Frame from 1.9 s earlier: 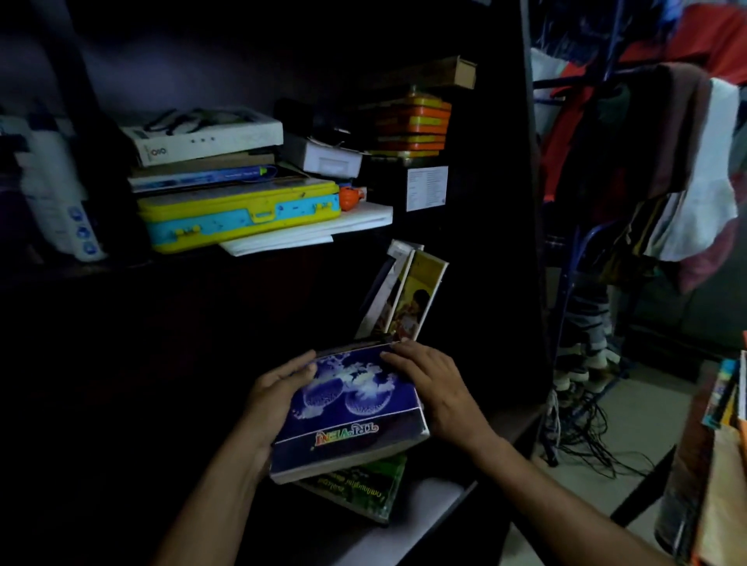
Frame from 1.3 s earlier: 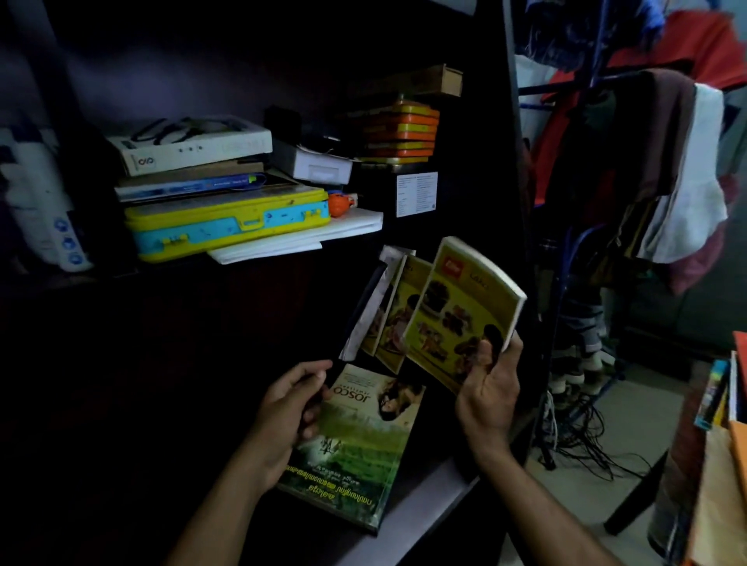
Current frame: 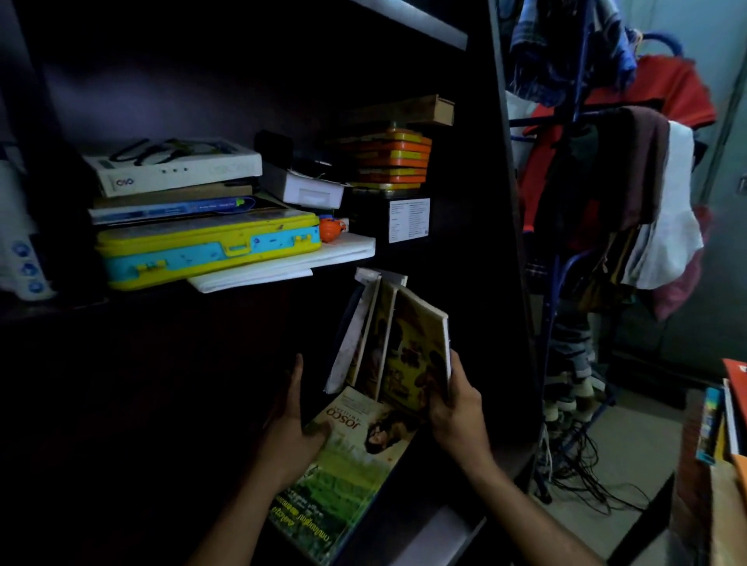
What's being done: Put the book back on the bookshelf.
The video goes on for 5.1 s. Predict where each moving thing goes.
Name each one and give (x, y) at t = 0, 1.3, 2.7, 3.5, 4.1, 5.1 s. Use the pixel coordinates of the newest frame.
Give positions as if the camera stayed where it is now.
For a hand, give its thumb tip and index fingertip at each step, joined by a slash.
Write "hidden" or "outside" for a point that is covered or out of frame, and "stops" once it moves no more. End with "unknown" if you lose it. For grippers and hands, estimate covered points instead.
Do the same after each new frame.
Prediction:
blue jellyfish notebook with yellow back: (417, 350) (389, 319) hidden (391, 321) stops
green and blue paperback book: (344, 473) (344, 473) (427, 348) (436, 352) (390, 355) (323, 344)
thick dark book with worn white spine: (349, 330) (349, 330) (349, 330) (372, 315) (331, 311) (282, 337)
left hand: (335, 416)/(294, 350) (336, 422)/(309, 360) (292, 388)/(299, 389) (370, 342)/(323, 299) (338, 352)/(305, 297) (312, 374)/(226, 331)
right hand: (431, 381)/(431, 338) (378, 344)/(389, 314) (430, 395)/(436, 377) (422, 399)/(432, 383) (402, 409)/(409, 368) (316, 394)/(322, 359)

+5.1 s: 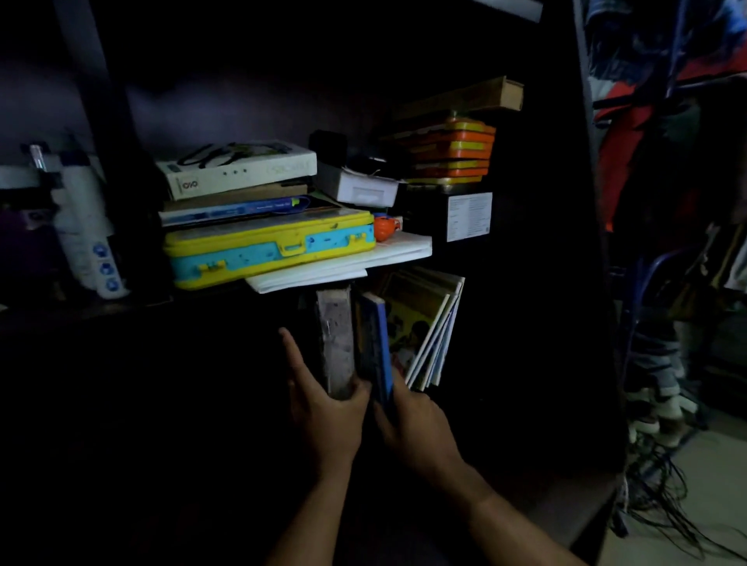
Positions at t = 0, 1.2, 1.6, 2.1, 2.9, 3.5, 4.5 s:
blue jellyfish notebook with yellow back: (446, 329) (443, 315) (431, 316) (451, 316) hidden hidden hidden
green and blue paperback book: (376, 348) (430, 326) (418, 324) (435, 323) (443, 341) stops
thick dark book with worn white spine: (336, 341) (407, 343) (398, 343) (413, 336) (428, 344) stops
thin yellow picture notebook: (414, 324) (438, 319) (426, 319) (444, 320) hidden hidden hidden
left hand: (364, 378)/(281, 332) (386, 380)/(346, 341) (384, 377)/(350, 340) (393, 400)/(371, 344) outside/(711, 519) unknown
right hand: (367, 399)/(374, 363) (402, 365)/(436, 328) (403, 362)/(425, 335) (418, 358)/(449, 334) outside/(691, 491) unknown

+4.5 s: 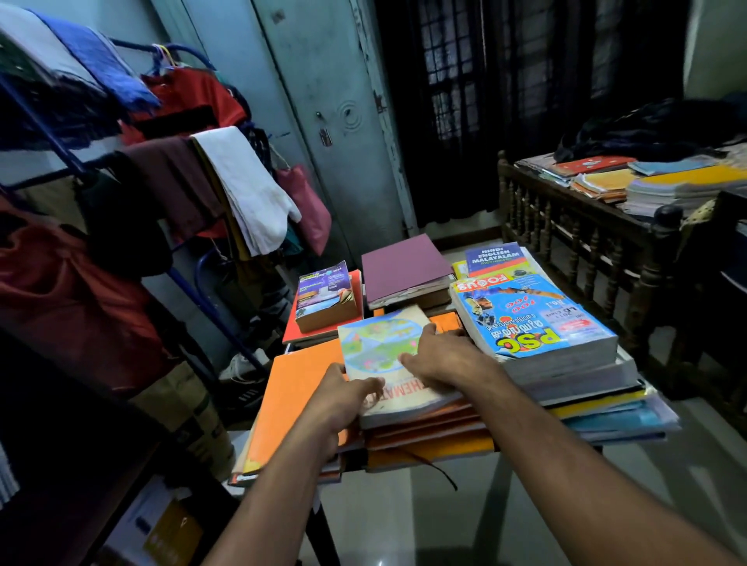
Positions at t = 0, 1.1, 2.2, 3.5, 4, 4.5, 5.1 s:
mathematics textbook: (394, 364) outside outside outside outside outside outside
orange covered notebook: hidden (86, 484) outside outside outside outside outside
left hand: (385, 376)/(367, 369) outside outside outside outside outside outside
right hand: (403, 352)/(436, 318) (60, 562)/(32, 532) outside outside outside (50, 558)/outside (43, 553)/(3, 544)

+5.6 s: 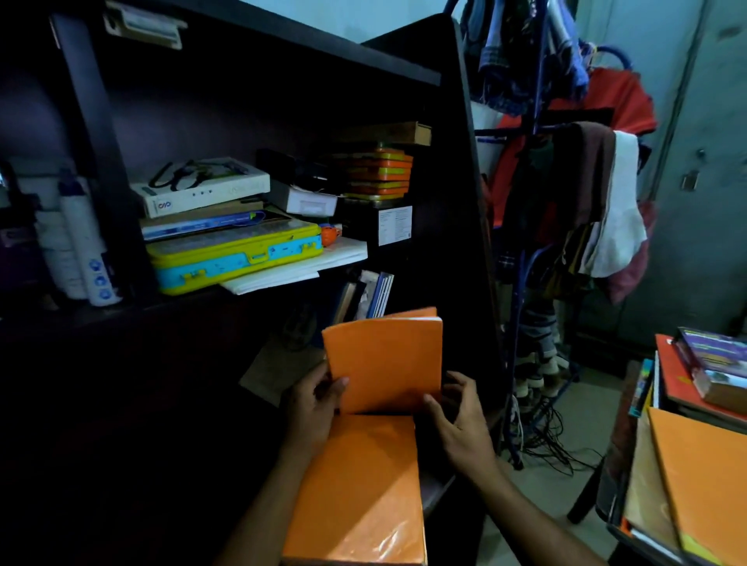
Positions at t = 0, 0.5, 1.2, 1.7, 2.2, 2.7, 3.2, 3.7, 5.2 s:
mathematics textbook: (298, 344) (298, 344) (307, 327) (307, 327) (306, 328) (325, 333) (315, 331) (326, 322) (315, 330)
orange covered notebook: (385, 364) (426, 342) (414, 321) (398, 340) (390, 312) (392, 315) (388, 296) (387, 288) (382, 309)
orange covered notebook with label: (360, 490) (360, 490) (360, 490) (360, 490) (360, 490) (360, 490) (360, 490) (360, 490) (388, 369)
left hand: (350, 378)/(348, 364) (380, 396)/(398, 373) (309, 363)/(289, 348) (311, 363)/(292, 346) (315, 363)/(290, 344) (337, 369)/(303, 350) (318, 384)/(302, 352) (331, 381)/(313, 349) (378, 378)/(371, 377)
right hand: (425, 396)/(438, 376) (435, 362)/(437, 341) (407, 342)/(430, 325) (418, 352)/(419, 331) (385, 324)/(390, 310) (390, 331)/(404, 311) (374, 342)/(396, 303) (361, 341)/(386, 301) (430, 363)/(441, 353)

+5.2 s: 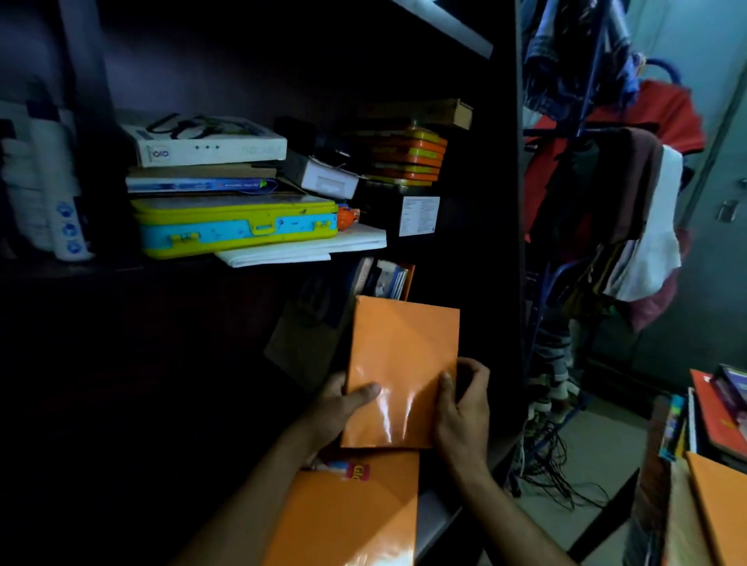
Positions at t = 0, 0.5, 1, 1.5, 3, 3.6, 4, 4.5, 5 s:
orange covered notebook with label: (400, 373) (459, 352) (454, 356) (417, 331) (405, 293) (404, 302) stops
orange notebook with red sticker: (348, 511) (348, 511) (348, 511) (348, 511) (348, 511) (350, 474) (357, 366) (445, 348) (441, 352)
left hand: (385, 383)/(376, 381) (390, 390)/(405, 370) (325, 363)/(299, 318) (334, 366)/(307, 320) (338, 370)/(318, 325) (343, 362)/(329, 377) (331, 353)/(329, 343) (342, 353)/(327, 331) (340, 369)/(316, 326)
right hand: (444, 373)/(457, 362) (453, 374)/(459, 357) (468, 349)/(463, 315) (426, 322)/(431, 292) (382, 353)/(397, 311) (371, 420)/(388, 402) (406, 380)/(435, 359) (445, 373)/(453, 351) (463, 356)/(460, 331)

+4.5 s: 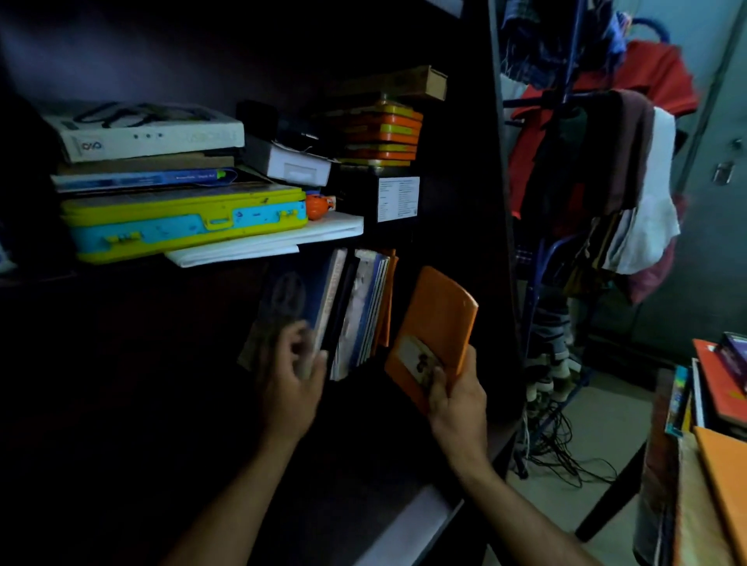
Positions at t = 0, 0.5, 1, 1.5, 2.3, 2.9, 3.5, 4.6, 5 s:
orange notebook with red sticker: (432, 338) (432, 343) (428, 355) (438, 354) (417, 313) (435, 360) (423, 352) (424, 334) (440, 315)
left hand: (326, 351)/(310, 328) (327, 367)/(300, 324) (328, 366)/(298, 323) (328, 366)/(299, 323) (328, 369)/(300, 322) (329, 368)/(301, 322) (328, 368)/(298, 324) (330, 369)/(301, 323) (356, 372)/(356, 336)
right hand: (437, 364)/(444, 339) (456, 344)/(451, 317) (433, 333)/(428, 320) (442, 326)/(440, 314) (434, 320)/(435, 301) (458, 352)/(447, 316) (422, 330)/(422, 303) (428, 311)/(428, 297) (469, 325)/(471, 296)

